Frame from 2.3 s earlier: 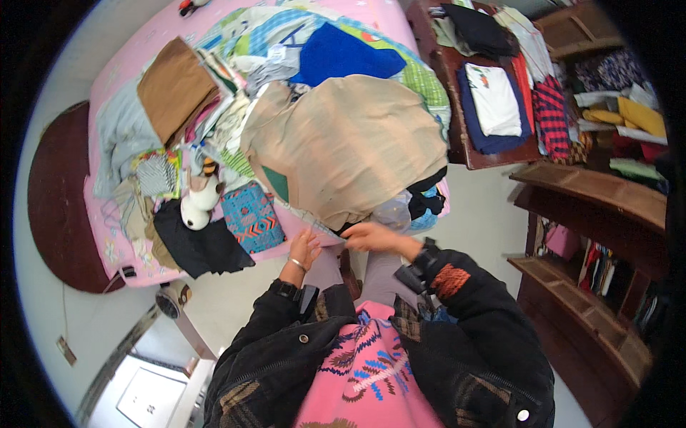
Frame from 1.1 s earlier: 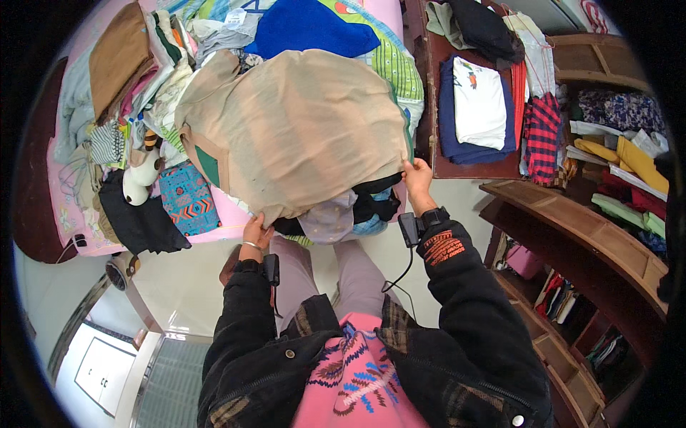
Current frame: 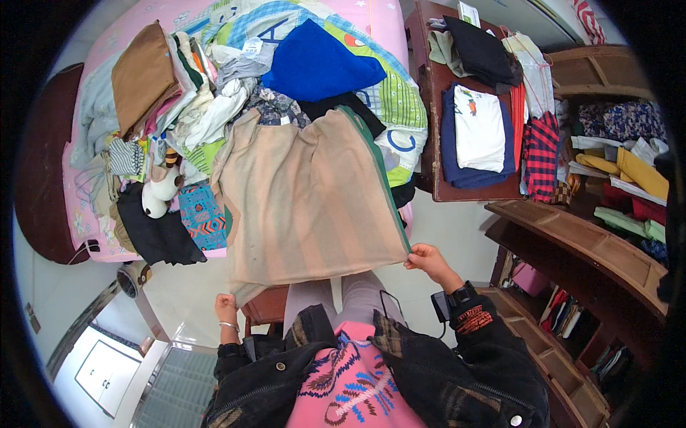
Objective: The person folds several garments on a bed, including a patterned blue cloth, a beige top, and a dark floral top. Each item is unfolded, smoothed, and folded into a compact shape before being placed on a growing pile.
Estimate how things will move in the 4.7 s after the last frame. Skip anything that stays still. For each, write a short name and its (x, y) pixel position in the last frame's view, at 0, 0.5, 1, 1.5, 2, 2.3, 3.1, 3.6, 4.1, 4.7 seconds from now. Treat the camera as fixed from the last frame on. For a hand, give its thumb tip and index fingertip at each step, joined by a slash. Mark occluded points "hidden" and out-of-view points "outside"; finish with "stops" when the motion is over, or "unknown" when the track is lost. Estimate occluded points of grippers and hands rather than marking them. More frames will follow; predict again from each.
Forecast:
beige striped top with green trim: (309, 201) (305, 188) (302, 191) (294, 193) (296, 188) (287, 197) (254, 277) (279, 293) (271, 301) (240, 314)
light grey dotted garment: (344, 239) (344, 239) (344, 239) (344, 239) (344, 239) (344, 239) (344, 239) (344, 239) (344, 239) (390, 222)
left hand: (232, 294)/(230, 300) (240, 251)/(239, 251) (240, 210)/(236, 203) (235, 210)/(241, 210) (253, 223)/(251, 218) (209, 241)/(212, 217) (77, 317)/(67, 263) (144, 312)/(144, 297) (150, 348)/(144, 320) (100, 347)/(94, 325)
right hand: (409, 256)/(407, 255) (396, 178)/(395, 177) (385, 164)/(388, 167) (392, 169)/(395, 164) (389, 171)/(387, 169) (396, 172)/(394, 170) (438, 193)/(428, 177) (385, 258)/(386, 231) (381, 259)/(379, 254) (440, 167)/(438, 158)

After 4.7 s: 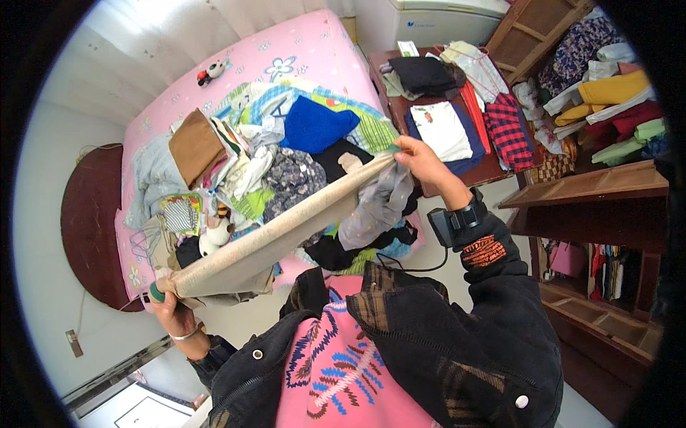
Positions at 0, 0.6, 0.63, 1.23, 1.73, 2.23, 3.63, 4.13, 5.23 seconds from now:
beige striped top with green trim: (273, 238) (221, 81) (217, 72) outside outside (229, 152) (328, 214) (330, 220) (308, 211)
light grey dotted garment: (377, 205) (383, 205) (382, 205) (375, 210) (412, 271) (372, 207) (404, 157) stops
left hand: (166, 291)/(165, 279) (65, 173)/(72, 156) (61, 167)/(67, 151) unknown
right hand: (395, 156)/(391, 152) outside outside unknown

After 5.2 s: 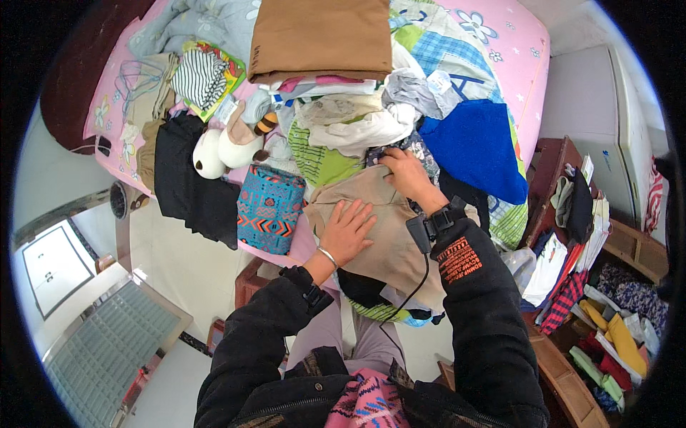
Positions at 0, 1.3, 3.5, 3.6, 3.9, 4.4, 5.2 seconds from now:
beige striped top with green trim: (386, 230) (387, 247) (428, 264) (429, 264) (427, 265) (431, 265) (418, 265)
left hand: (369, 244)/(374, 219) (309, 220)/(302, 203) (392, 236)/(392, 242) (392, 235)/(396, 242) (396, 238)/(400, 243) (399, 238)/(393, 234) (390, 271)/(383, 255)
right hand: (390, 175)/(382, 164) (392, 229)/(389, 222) (444, 262)/(426, 252) (445, 262)/(426, 252) (442, 263)/(423, 252) (407, 286)/(381, 290) (422, 235)/(415, 225)

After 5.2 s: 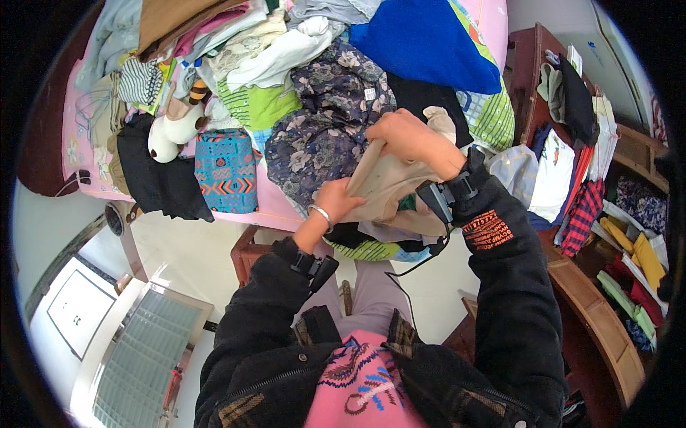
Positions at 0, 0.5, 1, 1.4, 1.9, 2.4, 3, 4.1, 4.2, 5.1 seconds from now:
beige striped top with green trim: (391, 187) (319, 165) (320, 150) (330, 153) (328, 154) (329, 155) (326, 153) (326, 154) (324, 155) (333, 160)
light grey dotted garment: (512, 173) (512, 173) (487, 184) (460, 191) stops
left hand: (363, 201)/(352, 186) (287, 207)/(284, 194) (284, 169)/(282, 169) (274, 160)/(277, 162) (274, 162)/(276, 162) (273, 162)/(276, 163) (276, 158)/(277, 151) (315, 182)/(300, 162) (302, 175)/(284, 160) (326, 183)/(329, 156)
right hand: (384, 151)/(373, 141) (302, 119)/(289, 114) (347, 128)/(347, 119) (351, 210)/(351, 205) (315, 195)/(316, 204) (311, 200)/(316, 206) (315, 173)/(324, 156) (350, 144)/(337, 144) (341, 150)/(334, 147) (352, 166)/(353, 149)

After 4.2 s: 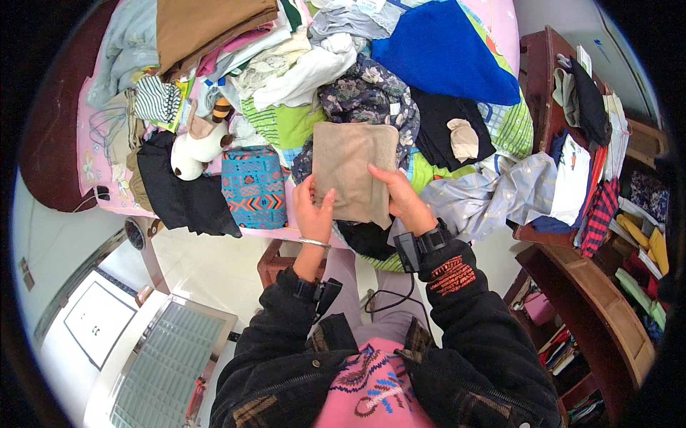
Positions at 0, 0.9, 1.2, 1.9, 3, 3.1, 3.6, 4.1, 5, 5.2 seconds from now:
beige striped top with green trim: (354, 171) (363, 177) (378, 189) (522, 343) (569, 367) (575, 361) hidden hidden (581, 331) (581, 331)
wooden wardrobe door: (600, 300) (600, 300) (600, 300) (600, 300) (600, 300) (665, 267) (639, 267) (634, 271) (608, 296) (607, 296)
left hand: (332, 191)/(314, 177) (358, 199)/(359, 172) (362, 221)/(376, 188) (503, 359)/(521, 336) (570, 349)/(579, 331) (569, 346)/(580, 329) (572, 328)/(582, 313) (587, 326)/(593, 307) (593, 320)/(597, 304) (593, 318)/(596, 302)
right hand: (371, 167)/(363, 163) (382, 182)/(381, 164) (403, 199)/(396, 174) (508, 363)/(514, 341) (562, 369)/(567, 366) (569, 362)/(574, 360) (581, 334)/(582, 333) (577, 337)/(578, 336) (589, 330)/(590, 329) (590, 331)/(590, 330)

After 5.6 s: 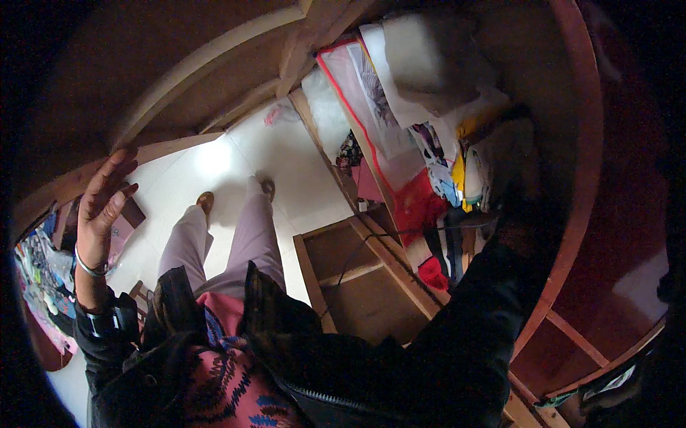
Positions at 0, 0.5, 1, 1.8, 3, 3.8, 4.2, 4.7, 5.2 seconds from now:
wooden wardrobe door: (155, 75) (141, 85) (67, 112) stops
left hand: (121, 196)/(122, 153) (123, 196)/(122, 154) (125, 223)/(116, 173) (83, 352)/(75, 339) (75, 355)/(74, 349) unknown
right hand: (521, 146)/(525, 144) (522, 142)/(526, 139) (516, 142)/(521, 139) (109, 263)/(107, 243) (56, 260)/(60, 255) unknown

